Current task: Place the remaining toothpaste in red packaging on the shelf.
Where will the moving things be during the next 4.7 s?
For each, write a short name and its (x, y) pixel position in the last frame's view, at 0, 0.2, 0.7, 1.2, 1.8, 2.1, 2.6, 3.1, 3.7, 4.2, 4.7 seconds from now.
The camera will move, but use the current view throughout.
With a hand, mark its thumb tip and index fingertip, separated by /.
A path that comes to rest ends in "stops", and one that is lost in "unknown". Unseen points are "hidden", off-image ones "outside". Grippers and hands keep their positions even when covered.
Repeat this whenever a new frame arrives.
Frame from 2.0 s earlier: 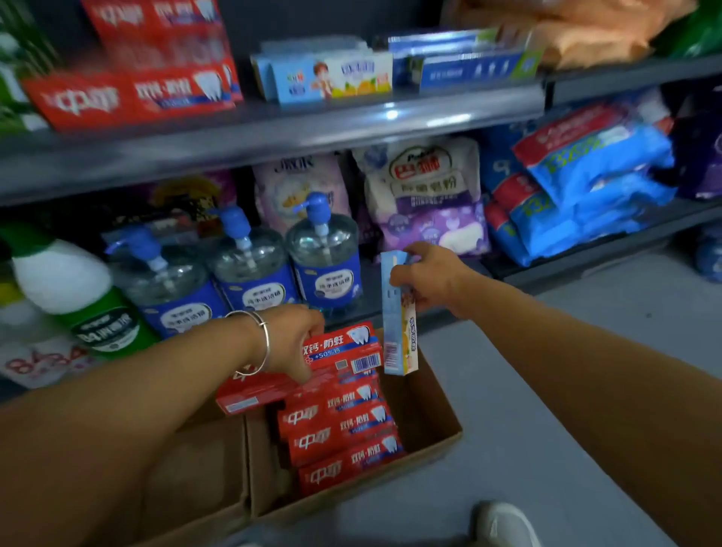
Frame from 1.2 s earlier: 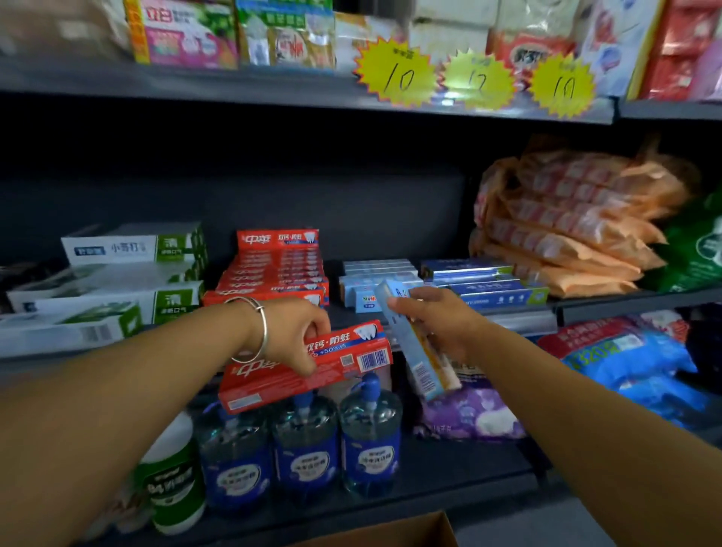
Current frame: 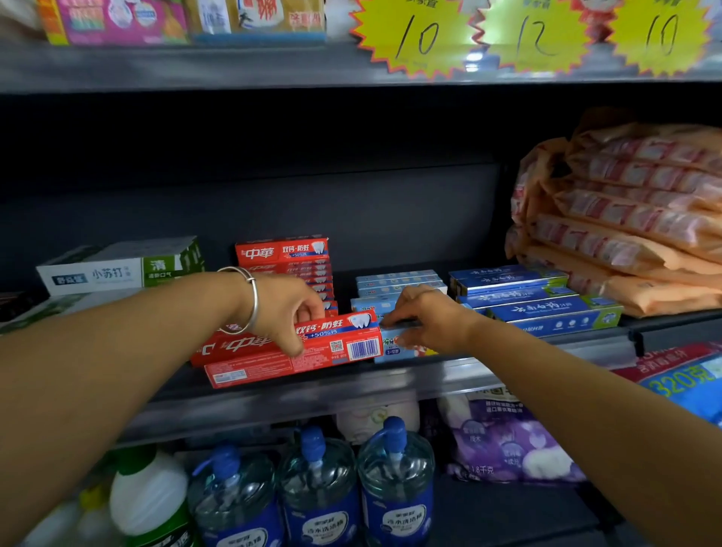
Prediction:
light blue toothpaste box: (408, 336) (405, 341) (424, 342) stops
red toothpaste box: (296, 348) (291, 346) (266, 346) (267, 341) (271, 356) stops
left hand: (306, 351)/(326, 326) (300, 351)/(319, 322) (267, 358)/(287, 316) (267, 359)/(283, 313) (273, 361)/(291, 323) (290, 384)/(305, 353) outside outside outside outside outside
right hand: (396, 339)/(379, 317) (394, 341)/(380, 311) (346, 344)/(335, 302) (316, 356)/(311, 310) (323, 360)/(320, 322) (340, 375)/(336, 332) outside outside outside outside outside

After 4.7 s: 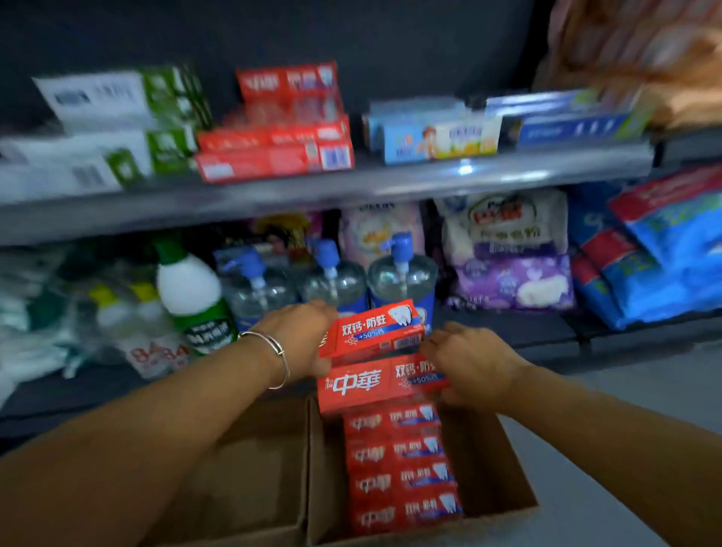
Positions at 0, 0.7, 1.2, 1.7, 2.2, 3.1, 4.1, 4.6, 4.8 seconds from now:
red toothpaste box: (363, 332) (255, 34) outside (249, 3) (256, 10) (256, 21) (258, 52) (264, 58) (264, 58)
red toothpaste box: (386, 381) (302, 117) (282, 72) (280, 79) (280, 90) stops
left hand: (336, 364)/(339, 324) (238, 77)/(244, 22) (243, 21)/outside (241, 37)/(241, 4) (252, 41)/(248, 7) (253, 51)/(250, 19) (223, 69)/(234, 41) (224, 80)/(230, 62) (228, 81)/(234, 69)
right hand: (425, 380)/(413, 346) (357, 133)/(357, 92) (314, 81)/(315, 46) (303, 84)/(300, 66) (294, 85)/(288, 71) (296, 91)/(288, 59) (306, 79)/(292, 64) (292, 78)/(282, 72) (290, 83)/(277, 69)

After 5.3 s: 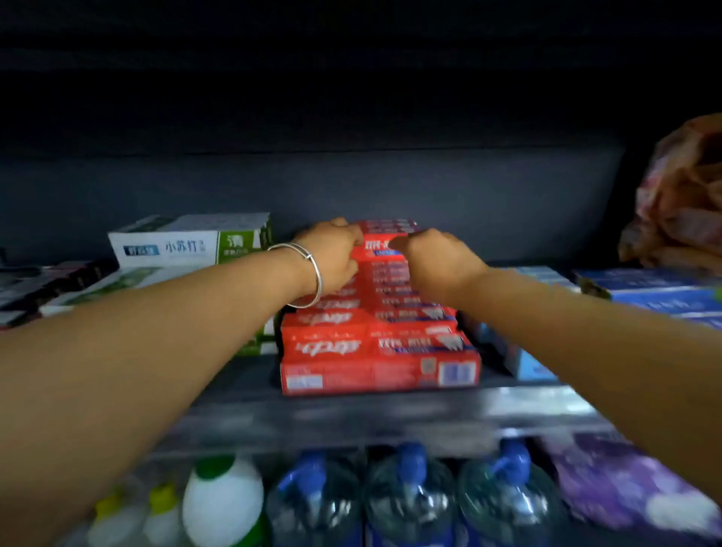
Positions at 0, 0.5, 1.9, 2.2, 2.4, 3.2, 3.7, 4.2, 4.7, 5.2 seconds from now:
red toothpaste box: hidden outside outside outside outside outside outside (451, 278) (393, 218) (370, 247)
red toothpaste box: hidden outside outside outside outside outside outside (442, 475) (382, 295) (365, 278)
left hand: (356, 256)/(362, 234) outside outside outside outside outside outside (378, 502)/(412, 380) (352, 301)/(374, 251) (348, 286)/(368, 243)
right hand: (419, 261)/(396, 248) outside outside outside outside outside outside (500, 326)/(500, 255) (411, 239)/(417, 194) (382, 261)/(369, 222)

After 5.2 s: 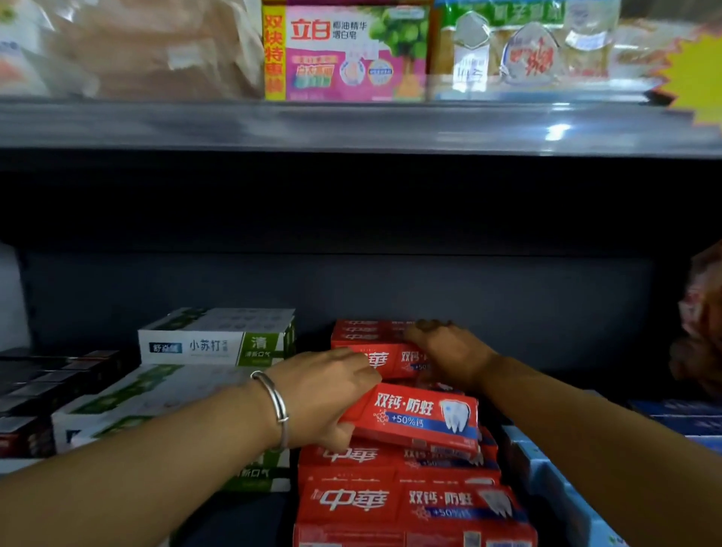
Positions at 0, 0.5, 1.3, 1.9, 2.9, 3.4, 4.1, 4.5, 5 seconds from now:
red toothpaste box: (397, 360) (394, 363) (398, 363) (386, 348) (386, 348) hidden hidden hidden hidden
red toothpaste box: (397, 414) (401, 415) (396, 405) (384, 371) (390, 358) stops
left hand: (377, 420)/(399, 368) (378, 417)/(403, 366) (376, 412)/(396, 364) (390, 403)/(415, 386) (496, 544)/(467, 487) outside outside outside outside
right hand: (411, 378)/(397, 332) (398, 358)/(385, 335) (391, 338)/(386, 345) (405, 370)/(392, 346) (509, 500)/(493, 473) outside outside outside outside

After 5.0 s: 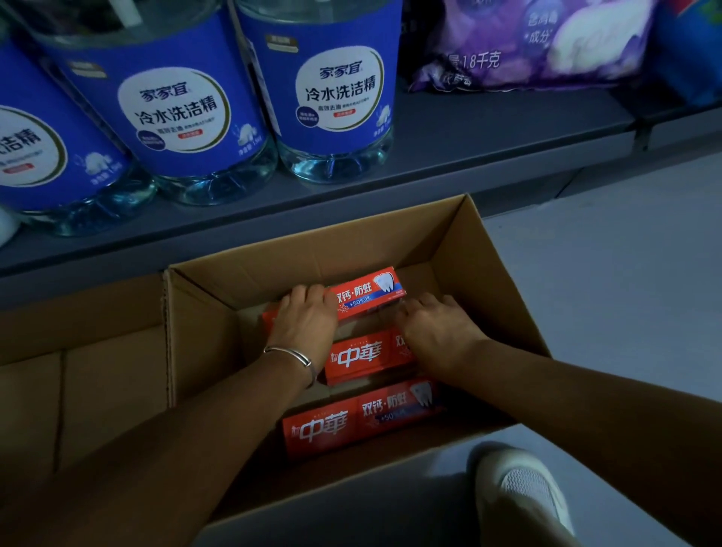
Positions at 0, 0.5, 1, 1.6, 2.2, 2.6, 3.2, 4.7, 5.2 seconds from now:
red toothpaste box: (336, 300) (333, 299) outside hidden hidden hidden hidden hidden hidden
left hand: (337, 319)/(332, 286) (322, 332)/(314, 283) unknown
right hand: (404, 349)/(389, 305) (404, 343)/(394, 298) (504, 233)/(433, 142) unknown

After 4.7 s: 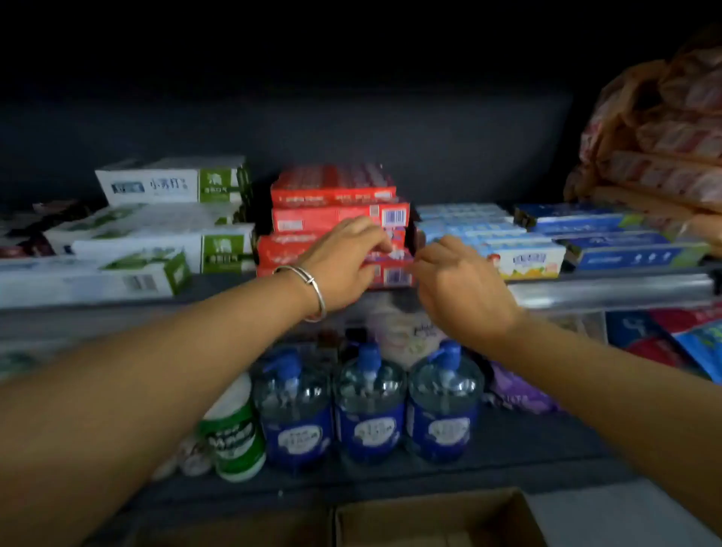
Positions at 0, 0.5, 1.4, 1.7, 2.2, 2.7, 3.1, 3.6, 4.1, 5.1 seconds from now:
red toothpaste box: outside outside outside outside (429, 476) (367, 247) (340, 204) (341, 215) (354, 216) (352, 218)
left hand: (373, 263)/(387, 246) outside/(426, 518) outside outside (406, 454)/(405, 419) (333, 250)/(333, 227) (322, 212)/(323, 195) (328, 218)/(332, 202) (315, 235)/(315, 225) (280, 255)/(274, 250)
right hand: (430, 290)/(423, 289) outside outside outside (464, 464)/(443, 421) (425, 258)/(408, 234) (373, 218)/(360, 186) (367, 227)/(354, 196) (360, 257)/(359, 245) (355, 269)/(349, 248)

